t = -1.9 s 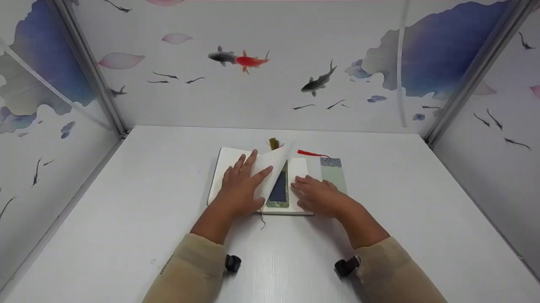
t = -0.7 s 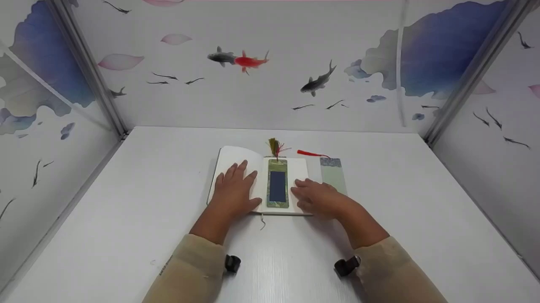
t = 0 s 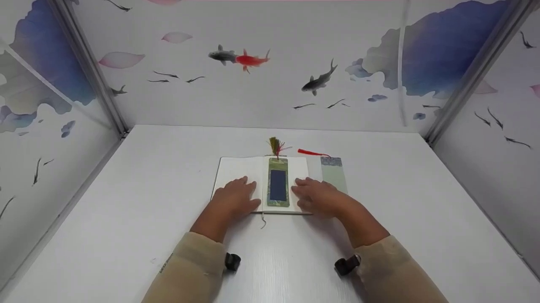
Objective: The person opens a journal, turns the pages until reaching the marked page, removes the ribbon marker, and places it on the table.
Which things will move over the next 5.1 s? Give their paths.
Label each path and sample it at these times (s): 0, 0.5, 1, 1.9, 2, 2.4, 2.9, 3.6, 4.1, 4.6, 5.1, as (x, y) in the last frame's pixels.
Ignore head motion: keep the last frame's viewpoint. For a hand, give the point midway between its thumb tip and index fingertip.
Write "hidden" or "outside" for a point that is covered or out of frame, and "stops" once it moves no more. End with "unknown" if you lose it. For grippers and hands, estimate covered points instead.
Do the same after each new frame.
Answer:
green and navy bookmark with red tassel: (278, 183) (278, 183) (278, 181) (298, 182) (299, 182) (300, 182) (303, 180) (304, 180) (325, 174) (353, 177) (360, 182)
right hand: (297, 196) (286, 190) (268, 186) (289, 185) (291, 184) (300, 177) (310, 174) (317, 174) (338, 167) (365, 172) (372, 176)

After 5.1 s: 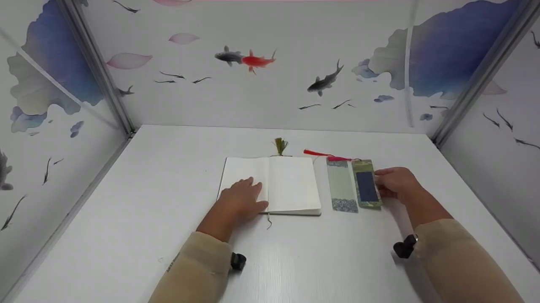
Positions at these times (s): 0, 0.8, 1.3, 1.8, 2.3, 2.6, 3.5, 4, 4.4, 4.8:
right hand: (378, 177) (362, 169) (335, 169) (314, 177) (309, 192) (309, 197) (308, 203) (309, 206) (310, 199) (310, 194)

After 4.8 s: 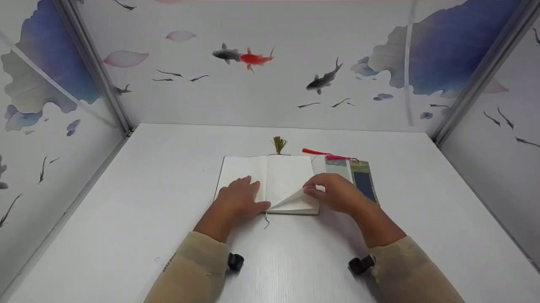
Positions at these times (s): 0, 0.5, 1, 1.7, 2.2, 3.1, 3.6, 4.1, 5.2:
left hand: (267, 193) (271, 194) (270, 194) (267, 182) (265, 172) (273, 179) (273, 185) (273, 185) (270, 188)
right hand: (308, 193) (304, 187) (303, 178) (304, 182) (302, 192) (302, 198) unknown

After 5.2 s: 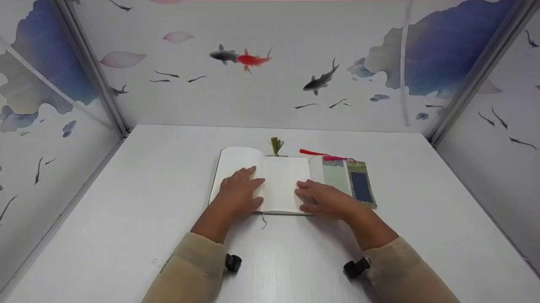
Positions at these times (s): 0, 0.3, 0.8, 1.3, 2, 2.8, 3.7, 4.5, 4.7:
left hand: (267, 188) (265, 191) (265, 192) (266, 192) (271, 195) (267, 180) (268, 172) (265, 180) (265, 187)
right hand: (300, 200) (302, 202) (303, 206) (306, 197) (301, 184) (300, 182) unknown

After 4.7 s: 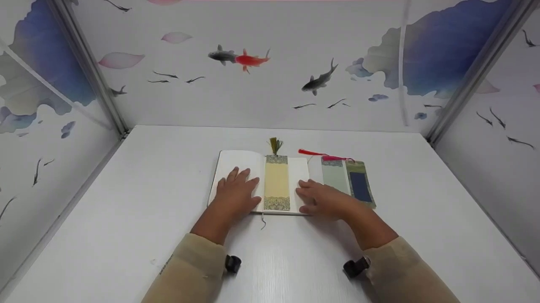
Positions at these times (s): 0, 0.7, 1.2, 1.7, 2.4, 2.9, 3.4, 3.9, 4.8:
yellow bookmark with patterned ends: (277, 183) (277, 183) (276, 182) (287, 182) (297, 183) (299, 184) (301, 181) (326, 169) (378, 180)
right hand: (302, 200) (300, 196) (269, 186) (278, 190) (288, 186) (304, 179) (316, 172) (343, 160) (394, 170)

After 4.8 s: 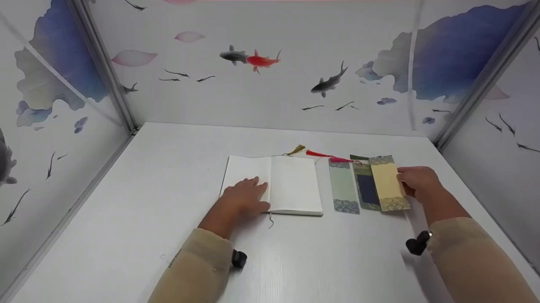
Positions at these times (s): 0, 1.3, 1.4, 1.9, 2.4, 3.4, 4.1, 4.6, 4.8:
yellow bookmark with patterned ends: (388, 183) (394, 192) stops
right hand: (401, 173) (363, 169) (356, 168) (326, 174) (314, 199) (311, 208) (316, 199) (311, 189) (308, 187)

